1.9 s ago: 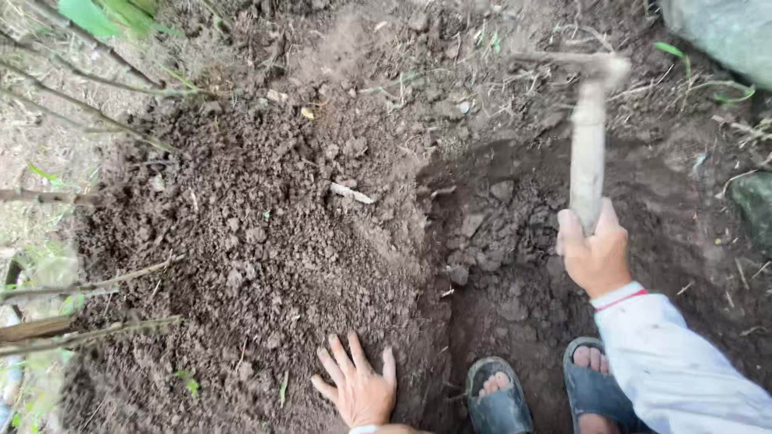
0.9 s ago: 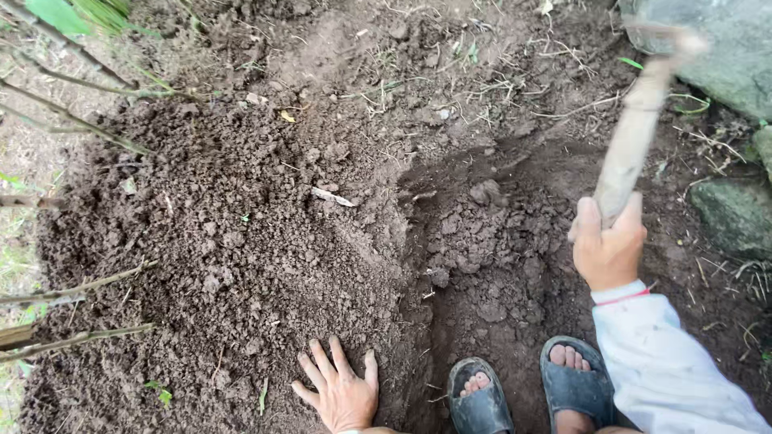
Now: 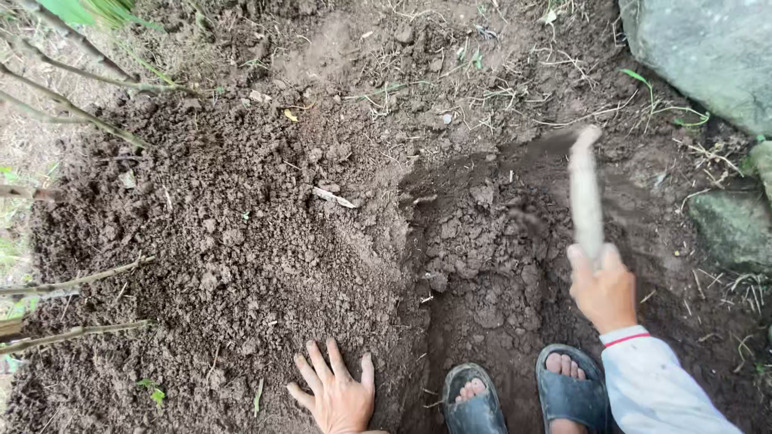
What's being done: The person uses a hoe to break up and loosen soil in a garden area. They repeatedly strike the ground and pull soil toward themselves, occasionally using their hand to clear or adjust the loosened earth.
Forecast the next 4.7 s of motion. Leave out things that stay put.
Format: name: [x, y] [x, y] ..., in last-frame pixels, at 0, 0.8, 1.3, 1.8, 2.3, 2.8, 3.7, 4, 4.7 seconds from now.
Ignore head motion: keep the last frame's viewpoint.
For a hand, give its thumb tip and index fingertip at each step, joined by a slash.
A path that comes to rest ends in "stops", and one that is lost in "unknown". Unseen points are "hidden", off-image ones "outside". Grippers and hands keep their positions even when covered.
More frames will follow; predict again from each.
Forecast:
short wooden-handled hoe: [585, 193] [589, 188] [584, 177] [708, 80] [634, 148] [688, 112] [614, 94] [527, 170] [594, 92]
left hand: [366, 357]/[326, 340] [368, 357]/[329, 339] [373, 359]/[336, 341] [381, 349]/[346, 332] [385, 348]/[350, 331] stops
right hand: [576, 245]/[587, 258] [586, 234]/[608, 244] [595, 224]/[616, 226] [629, 179]/[651, 177] [595, 222]/[612, 229] [608, 192]/[608, 197] [574, 201]/[583, 205] [547, 203]/[567, 210] [555, 195]/[562, 198]

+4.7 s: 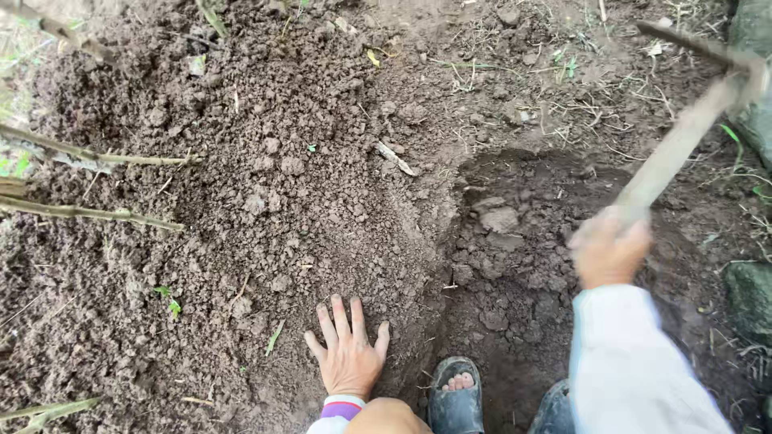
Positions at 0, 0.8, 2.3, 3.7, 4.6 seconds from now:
short wooden-handled hoe: [682, 139] [575, 218] [559, 243] hidden hidden
left hand: [381, 327]/[350, 299] [380, 330]/[349, 300] [375, 327]/[341, 298] [448, 247]/[474, 222] [386, 310]/[424, 286]
right hand: [601, 225]/[602, 231] [567, 266]/[573, 278] [559, 278]/[549, 296] unknown

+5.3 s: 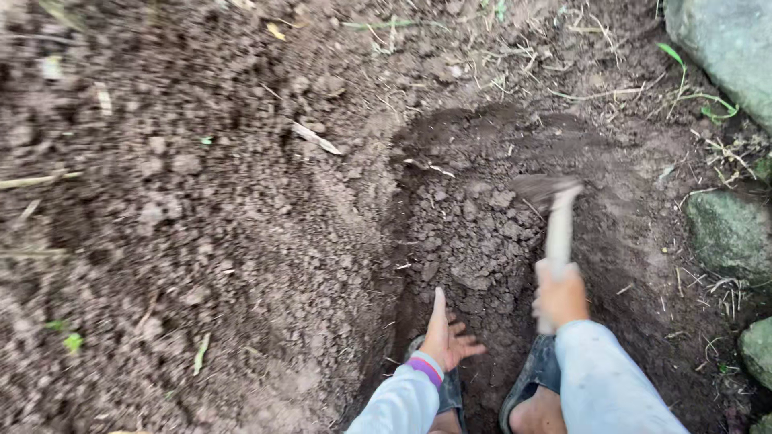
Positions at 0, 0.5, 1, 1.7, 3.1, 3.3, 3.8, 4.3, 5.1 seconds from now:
short wooden-handled hoe: [560, 231] [502, 308] [443, 174] hidden [487, 232] [480, 276] [523, 207] outside [645, 272]
left hand: [437, 290]/[452, 315] [436, 261]/[463, 264] [276, 242]/[328, 178] [299, 319]/[350, 282] [417, 253]/[437, 274] [421, 250]/[439, 248] [413, 204]/[439, 175] outside [505, 357]/[499, 362]
right hand: [542, 259]/[551, 271] [483, 343]/[487, 352] [451, 240]/[455, 226] outside [484, 256]/[481, 267] [479, 297]/[476, 311] [532, 245]/[532, 261] outside [619, 303]/[616, 314]

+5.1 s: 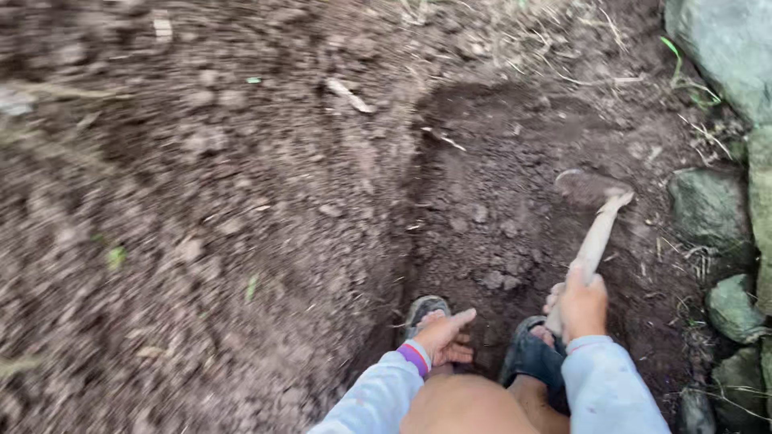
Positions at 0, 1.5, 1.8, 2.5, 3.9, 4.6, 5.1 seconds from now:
short wooden-handled hoe: [597, 239] [528, 266] [529, 272] [552, 188] [509, 204] [490, 211] [514, 209]
left hand: [471, 312]/[465, 322] [398, 236]/[369, 209] [398, 238]/[366, 210] [396, 238]/[363, 210] [394, 238]/[361, 211] [392, 232]/[360, 204] [393, 233]/[360, 204]
right hand: [573, 264]/[570, 275] [510, 278]/[502, 296] [510, 280]/[504, 294] [512, 216]/[508, 231] [493, 226]/[490, 242] [481, 230]/[480, 246] [498, 229]/[498, 243]

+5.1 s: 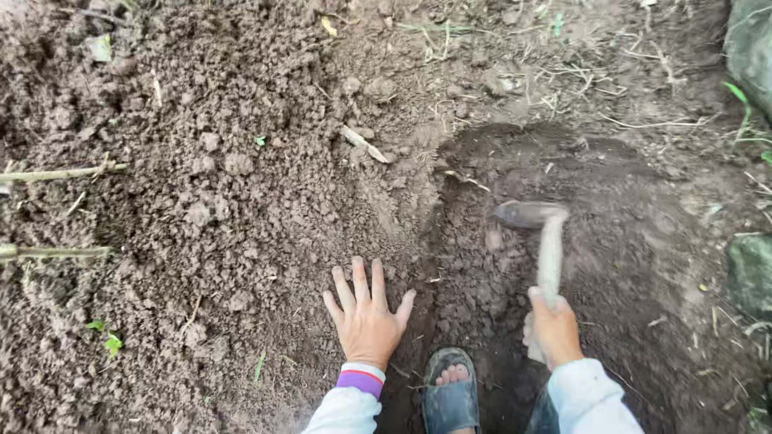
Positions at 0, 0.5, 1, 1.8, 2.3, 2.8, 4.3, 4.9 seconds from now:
short wooden-handled hoe: [550, 256] [580, 224] [521, 234] [536, 260] [587, 216] [496, 271] [461, 296] [534, 264]
left hand: [410, 292]/[373, 261] [409, 296]/[372, 264] [410, 292]/[372, 260] [408, 294]/[371, 263] [406, 294]/[371, 263] [406, 290]/[370, 258] [399, 294]/[365, 265] [423, 316]/[438, 342]
right hand: [531, 279]/[532, 293] [538, 256]/[535, 273] [510, 268]/[514, 279] [525, 292]/[535, 304] [539, 272]/[541, 283] [494, 291]/[499, 303] [467, 326]/[452, 352] [519, 290]/[515, 304]

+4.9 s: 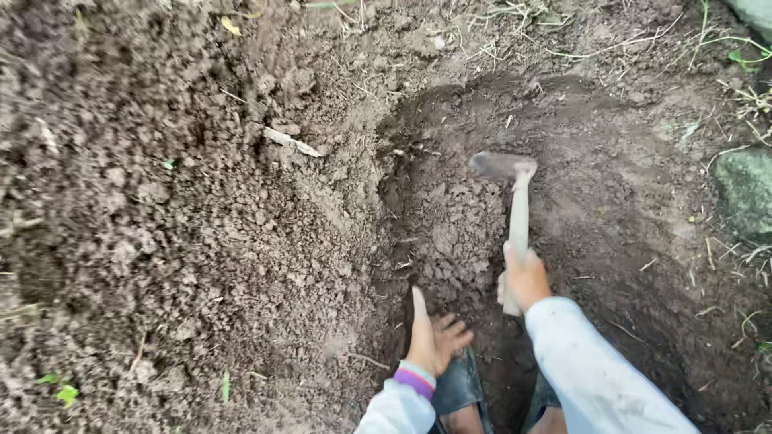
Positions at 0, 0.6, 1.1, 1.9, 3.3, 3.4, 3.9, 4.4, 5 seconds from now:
short wooden-handled hoe: [520, 215] [501, 290] [313, 175] hidden [500, 210] [496, 222] [516, 303] [379, 195] hidden
left hand: [414, 291]/[440, 312] [432, 262]/[458, 248] [69, 373]/[36, 281] [309, 344]/[353, 301] [426, 288]/[458, 312] [426, 286]/[459, 305] [435, 266]/[468, 250] [119, 361]/[189, 229] [287, 427]/[286, 412]
right hand: [509, 245]/[508, 260] [500, 333]/[499, 345] [388, 270]/[403, 258] outside [508, 231]/[503, 247] [500, 253]/[499, 269] [523, 330]/[519, 340] [437, 265]/[445, 255] outside

